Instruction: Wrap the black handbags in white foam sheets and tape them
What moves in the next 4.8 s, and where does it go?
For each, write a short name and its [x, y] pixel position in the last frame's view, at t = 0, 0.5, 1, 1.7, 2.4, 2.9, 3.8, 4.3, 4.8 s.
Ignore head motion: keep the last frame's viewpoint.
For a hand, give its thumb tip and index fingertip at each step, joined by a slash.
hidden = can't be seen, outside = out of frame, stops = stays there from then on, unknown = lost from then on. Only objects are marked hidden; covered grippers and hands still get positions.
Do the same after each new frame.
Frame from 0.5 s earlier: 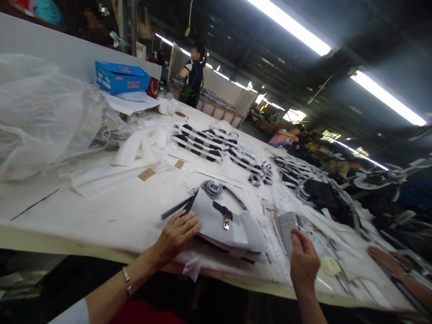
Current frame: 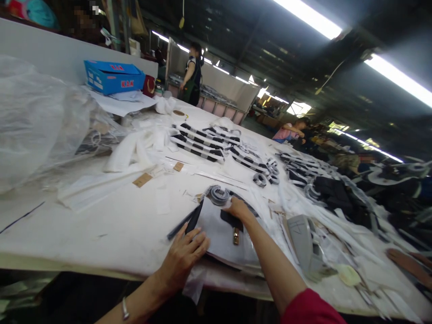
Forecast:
white foam strip: [194, 284] [194, 284] [194, 284] [225, 199] [210, 220] [214, 234] [220, 225] [221, 226] [216, 223]
left hand: [196, 251]/[210, 242] [199, 246]/[209, 239] [198, 247]/[210, 240] [198, 247]/[209, 240] [203, 253]/[212, 250] [200, 252]/[212, 241] [206, 245]/[215, 241] stops
right hand: [222, 210]/[227, 203] [223, 202]/[229, 194] [223, 204]/[232, 199] [223, 193]/[227, 187] [211, 196]/[218, 182] [210, 272]/[205, 253] [203, 294]/[195, 297] [226, 210]/[226, 215] unknown

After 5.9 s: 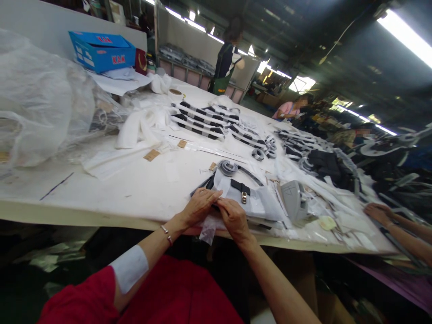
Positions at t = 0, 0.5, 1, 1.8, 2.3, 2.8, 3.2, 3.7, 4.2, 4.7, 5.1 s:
white foam strip: [222, 186] [222, 186] [228, 167] [226, 189] [226, 198] [229, 190] [231, 195] [230, 195] [231, 195] [230, 196] [229, 191]
left hand: [213, 202]/[222, 194] [214, 204]/[224, 196] [215, 205]/[223, 201] [214, 204]/[223, 196] [216, 207]/[225, 202] [216, 193]/[228, 189] [218, 203]/[228, 200] [218, 207]/[228, 203] [226, 208]/[228, 209] stops
right hand: [221, 205]/[214, 203] [226, 201]/[222, 203] [233, 150]/[235, 152] [227, 208]/[222, 208] [211, 239]/[207, 227] [225, 223]/[219, 224] [231, 227]/[224, 227] [235, 216]/[227, 212] [231, 228]/[223, 230] [231, 227]/[225, 231] [230, 199]/[231, 202]

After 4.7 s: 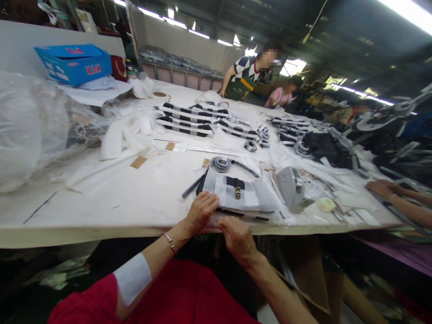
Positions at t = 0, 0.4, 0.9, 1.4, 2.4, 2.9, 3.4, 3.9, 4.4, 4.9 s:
white foam strip: [220, 193] [219, 187] [219, 185] [220, 185] [221, 188] [222, 188] [220, 189] [218, 189] [211, 188] [217, 190]
piece of clear tape: hidden hidden hidden hidden [307, 193] [321, 202] [313, 219] [236, 200] [219, 197] [219, 191]
left hand: [217, 205]/[220, 205] [218, 206]/[217, 206] [213, 197]/[214, 202] [217, 211]/[223, 203] [212, 211]/[222, 203] [212, 208]/[223, 203] [212, 210]/[222, 202] [215, 213]/[223, 203] stops
right hand: [222, 224]/[217, 228] [221, 195]/[222, 199] [218, 195]/[220, 198] [217, 196]/[219, 197] [309, 191]/[309, 196] [321, 196]/[325, 203] [308, 209]/[314, 217] [237, 203]/[243, 204] [221, 200]/[223, 196] [220, 188]/[218, 175]

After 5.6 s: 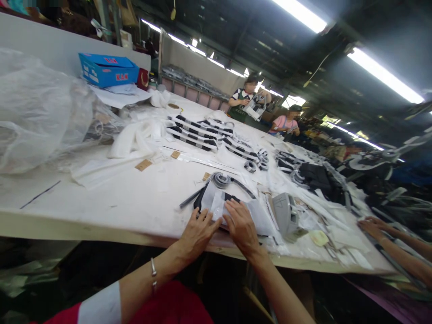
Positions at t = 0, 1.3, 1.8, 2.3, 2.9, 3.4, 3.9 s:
black handbag wrapped in white foam: [231, 206] [263, 187] [286, 179] [260, 158] [244, 136] [254, 142] [258, 154]
left hand: [210, 228]/[222, 219] [217, 213]/[219, 208] [204, 211]/[204, 208] [204, 206]/[211, 204] [206, 199]/[212, 197] stops
right hand: [226, 214]/[222, 205] [266, 197]/[277, 192] [283, 189]/[299, 185] [261, 167]/[277, 162] [241, 142]/[255, 137] [247, 151]/[263, 147] [257, 167]/[273, 161]

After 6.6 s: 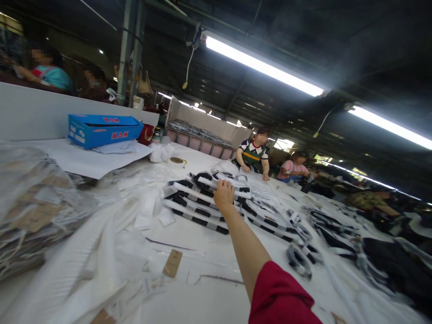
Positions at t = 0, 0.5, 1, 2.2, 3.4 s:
right hand: [216, 192]/[220, 180] [238, 248]/[238, 225] unknown

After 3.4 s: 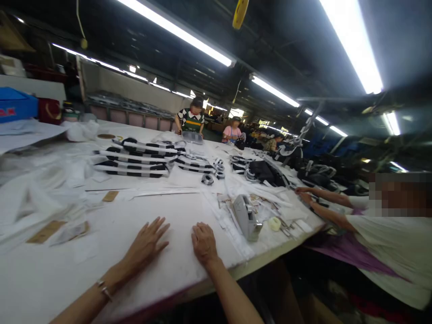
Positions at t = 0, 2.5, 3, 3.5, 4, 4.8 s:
black handbag with coiled strap: hidden hidden [237, 170] [122, 288] [156, 260] [168, 245]

